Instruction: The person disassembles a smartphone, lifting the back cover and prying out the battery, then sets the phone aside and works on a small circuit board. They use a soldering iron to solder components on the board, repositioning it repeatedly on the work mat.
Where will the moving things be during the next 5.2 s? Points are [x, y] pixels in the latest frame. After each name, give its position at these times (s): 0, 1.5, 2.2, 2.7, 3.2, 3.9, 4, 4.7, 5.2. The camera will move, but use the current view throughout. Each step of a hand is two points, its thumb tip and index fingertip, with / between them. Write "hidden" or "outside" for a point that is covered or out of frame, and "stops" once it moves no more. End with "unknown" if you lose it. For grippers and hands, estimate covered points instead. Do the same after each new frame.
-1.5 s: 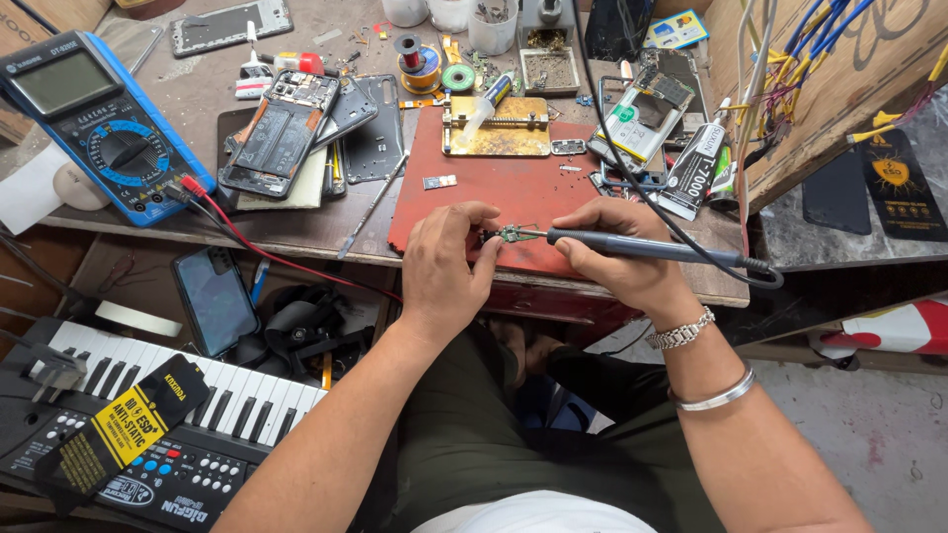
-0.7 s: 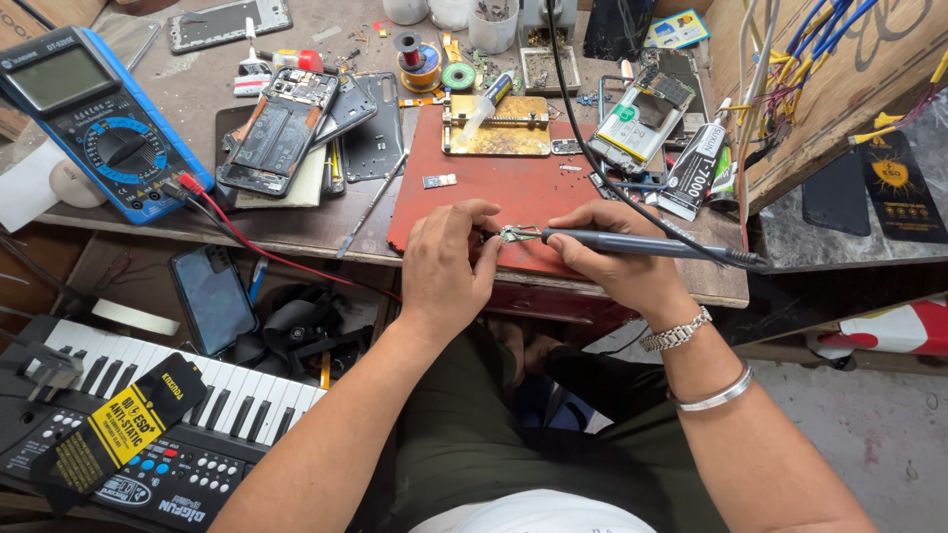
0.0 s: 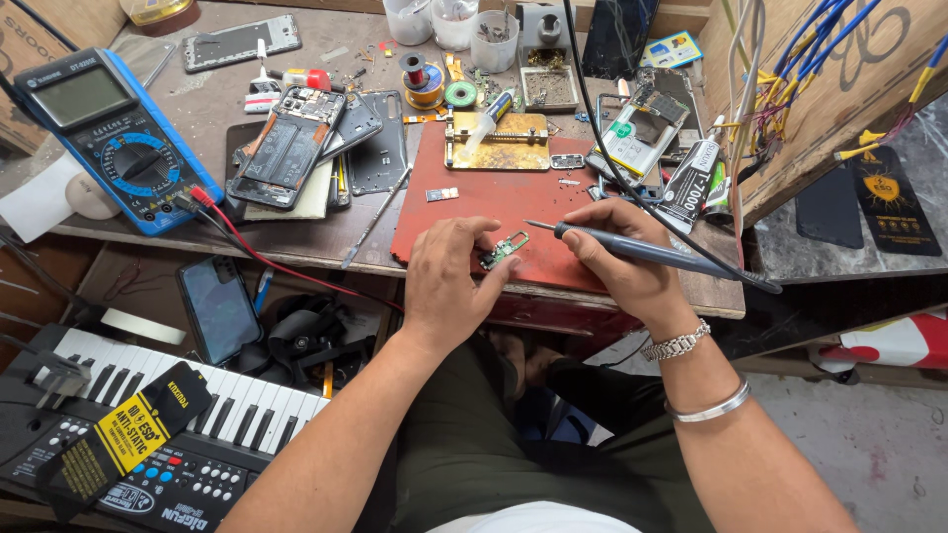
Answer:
small green circuit board: [504, 249] [505, 244] [515, 242] [524, 243] [535, 243] [534, 245] [532, 245] [528, 244] [518, 251]
left hand: [511, 259]/[494, 225] [511, 264]/[493, 212] [501, 256]/[499, 222] [505, 250]/[497, 214] [518, 249]/[512, 221] [518, 254]/[513, 236] [516, 254]/[510, 239] [510, 254]/[514, 226] [488, 244]/[497, 226]
right hand: [569, 237]/[571, 223] [569, 236]/[565, 222] [570, 237]/[565, 222] [575, 235]/[571, 220] [586, 235]/[582, 220] [603, 242]/[595, 221] [602, 243]/[594, 223] [575, 249]/[576, 226] [557, 255]/[564, 241]

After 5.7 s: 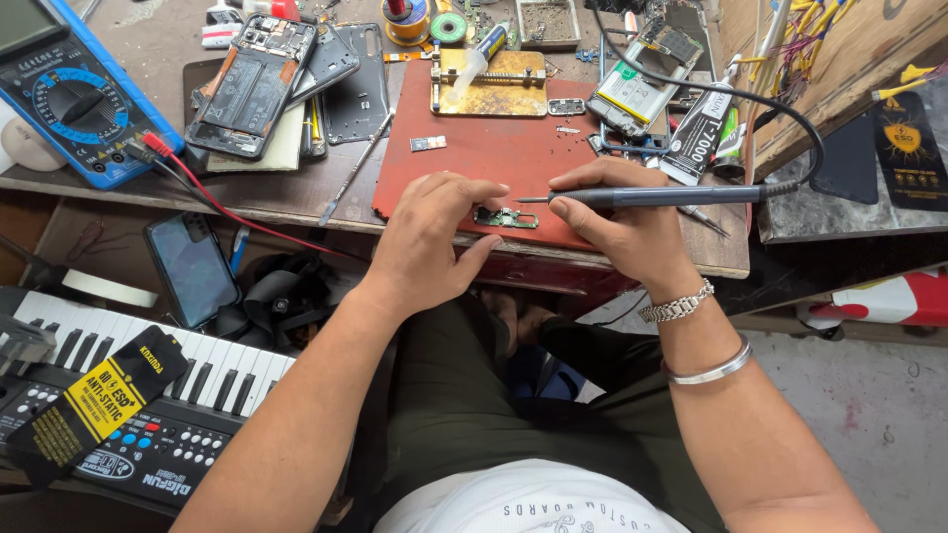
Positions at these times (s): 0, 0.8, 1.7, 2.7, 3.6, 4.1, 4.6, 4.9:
left hand: [491, 240]/[500, 192] [484, 229]/[485, 174] [488, 225]/[483, 190] [486, 234]/[482, 227] stops
right hand: [559, 206]/[559, 187] [555, 209]/[557, 194] [557, 209]/[560, 192] [548, 222]/[551, 204] [542, 227]/[548, 206] [543, 223]/[546, 203] [542, 223]/[545, 203] [544, 230]/[546, 204]

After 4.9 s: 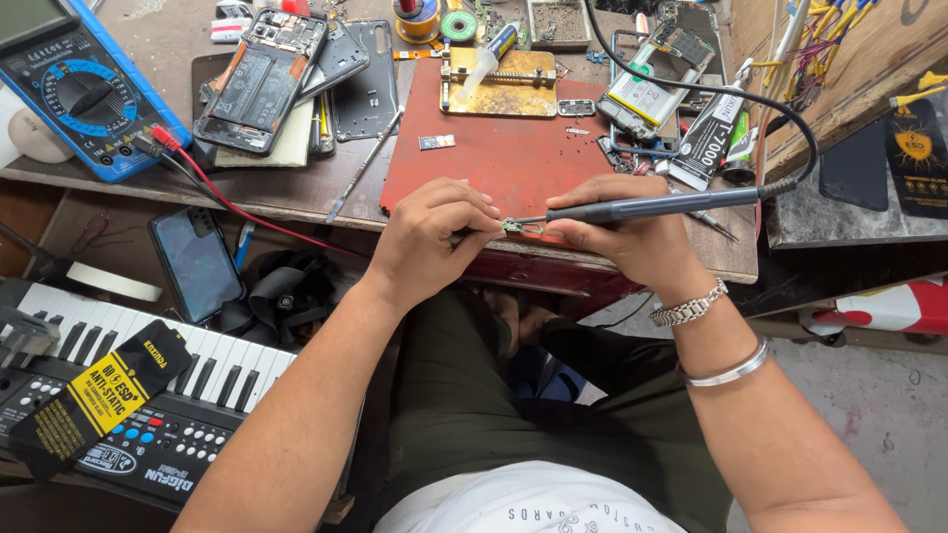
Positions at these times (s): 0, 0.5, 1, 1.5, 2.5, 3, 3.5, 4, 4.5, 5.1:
right hand: [554, 231]/[556, 205] [563, 233]/[568, 209] [562, 235]/[565, 212] [571, 240]/[562, 214] [572, 243]/[559, 215] [570, 239]/[562, 211] [566, 236]/[566, 212] stops

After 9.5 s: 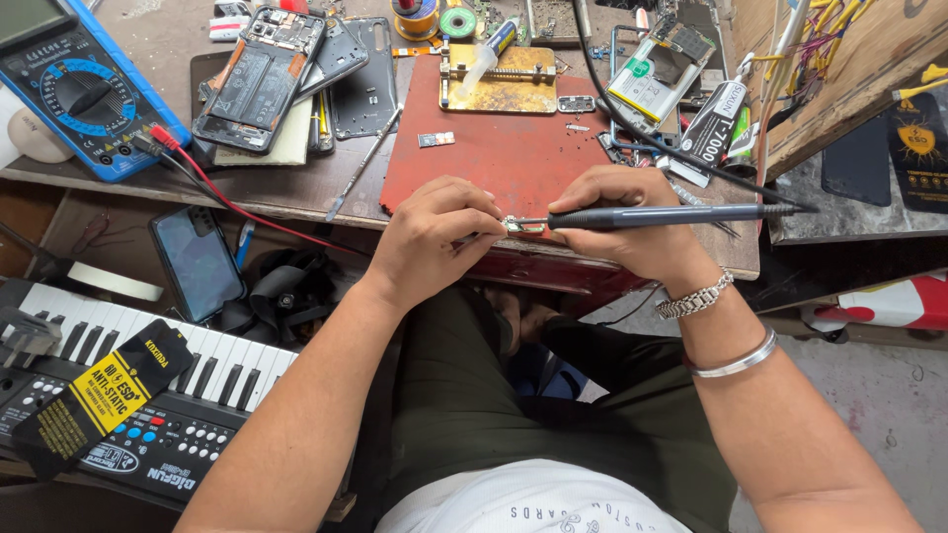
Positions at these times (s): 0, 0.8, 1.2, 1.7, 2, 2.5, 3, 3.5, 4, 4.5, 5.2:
grey-blue soldering iron: [652, 216] [652, 217] [661, 196] [662, 200] [666, 198] [643, 236] [673, 195] [659, 211] [630, 247] [613, 265] [613, 258]
small green circuit board: [512, 224] [513, 225] [515, 224] [503, 194] [505, 199] [510, 209] [499, 216] stops
left hand: [497, 236]/[494, 230] [499, 234]/[495, 229] [498, 235]/[496, 228] [488, 202]/[486, 195] [497, 206]/[492, 193] [495, 234]/[494, 225] [522, 247]/[493, 205] [509, 243]/[500, 168] [501, 245]/[490, 151] stops
right hand: [565, 237]/[559, 213] [564, 237]/[559, 212] [566, 212]/[570, 187] [572, 192]/[578, 163] [573, 191]/[580, 161] [581, 219]/[560, 198] [588, 182]/[585, 169] [571, 199]/[579, 167] [547, 230]/[552, 203] [539, 244]/[542, 218] [534, 242]/[540, 222]

